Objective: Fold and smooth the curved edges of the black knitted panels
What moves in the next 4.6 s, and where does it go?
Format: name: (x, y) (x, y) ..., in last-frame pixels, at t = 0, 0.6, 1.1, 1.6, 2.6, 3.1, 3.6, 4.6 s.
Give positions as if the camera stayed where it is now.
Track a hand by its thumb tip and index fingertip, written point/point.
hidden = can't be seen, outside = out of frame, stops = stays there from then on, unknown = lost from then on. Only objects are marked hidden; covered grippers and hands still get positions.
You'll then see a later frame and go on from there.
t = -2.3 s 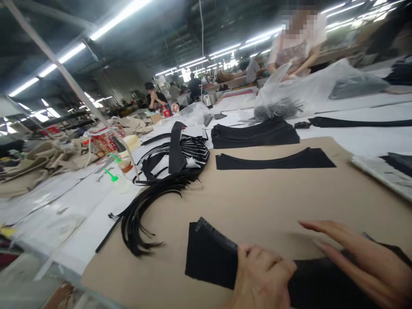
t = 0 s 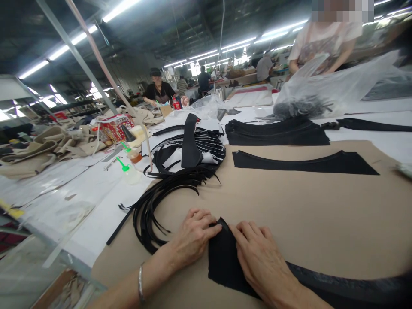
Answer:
black curved knitted panel: (309, 294) (308, 290) (307, 284) (308, 283) (307, 280) (242, 277) (242, 278) (325, 291)
left hand: (213, 232)/(224, 229) (214, 235)/(224, 229) (212, 236)/(224, 229) (211, 236)/(223, 228) (208, 236)/(219, 229) (206, 238)/(217, 230) (205, 238)/(216, 230) (202, 237)/(218, 231)
right hand: (240, 244)/(228, 232) (235, 243)/(227, 233) (235, 240)/(225, 224) (232, 240)/(224, 224) unknown

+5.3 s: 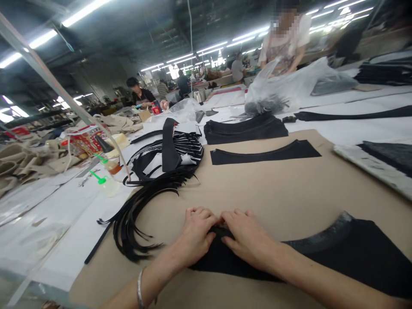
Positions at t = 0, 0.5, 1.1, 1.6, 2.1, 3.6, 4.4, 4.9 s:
left hand: (211, 232)/(221, 228) (212, 230)/(224, 234) (217, 236)/(224, 234) (211, 242)/(226, 234) (225, 237)/(238, 236) (230, 273)/(243, 245) (226, 244)/(231, 229) (254, 251)/(263, 249)
right hand: (227, 236)/(223, 228) (231, 236)/(227, 235) (237, 239)/(227, 241) (240, 241)/(235, 244) (240, 244)/(238, 239) (263, 258)/(253, 260) (269, 258)/(259, 241) (277, 253)/(270, 248)

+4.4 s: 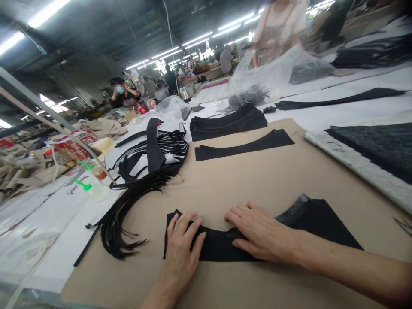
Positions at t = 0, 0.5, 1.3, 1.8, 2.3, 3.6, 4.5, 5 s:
black curved knitted panel: (248, 245) (250, 246) (250, 248) (250, 249) (250, 249) (242, 258) (248, 265) (249, 264)
left hand: (202, 233)/(207, 219) (226, 237)/(234, 234) (231, 258)/(239, 239) (243, 261)/(242, 237) (216, 254)/(220, 233) (241, 259)/(251, 246) (253, 254)/(264, 246) (255, 249)/(270, 253)
right hand: (238, 241)/(231, 227) (245, 236)/(240, 233) (253, 239)/(251, 245) (256, 248)/(249, 249) (258, 243)/(250, 249) (262, 246)/(262, 253) (276, 250)/(270, 248) (283, 246)/(275, 252)

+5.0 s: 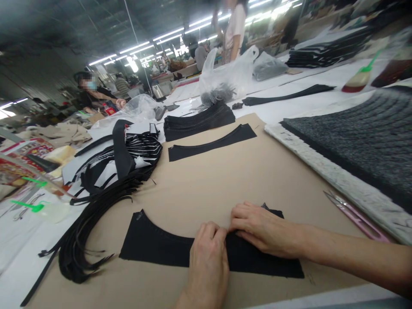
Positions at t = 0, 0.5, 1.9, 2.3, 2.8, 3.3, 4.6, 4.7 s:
left hand: (218, 239)/(231, 241) (220, 268)/(228, 243) (239, 232)/(250, 228) (243, 249)/(251, 226) (250, 242)/(253, 226) (251, 229)/(256, 216) (251, 235)/(264, 221) (249, 240)/(263, 221)
right hand: (240, 232)/(235, 239) (246, 238)/(238, 240) (259, 223)/(252, 223) (265, 223)/(259, 227) (267, 227)/(264, 228) (270, 225)/(258, 212) (279, 215)/(270, 216) (279, 217)/(270, 217)

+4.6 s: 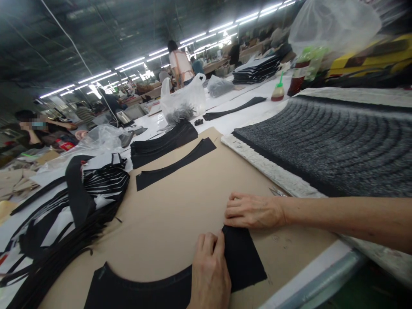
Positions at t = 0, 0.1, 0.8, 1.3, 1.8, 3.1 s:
right hand: (233, 223)/(229, 226) (234, 225)/(229, 226) (235, 221)/(230, 223) (238, 220)/(229, 222) (235, 219)/(234, 223) (247, 218)/(228, 220)

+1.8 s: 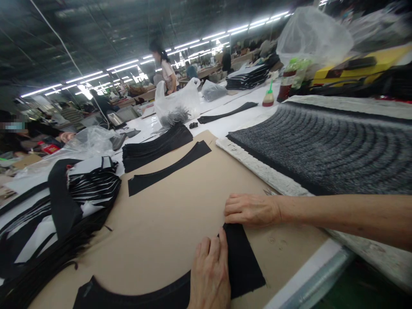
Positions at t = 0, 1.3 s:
right hand: (232, 222)/(230, 226) (243, 221)/(225, 224)

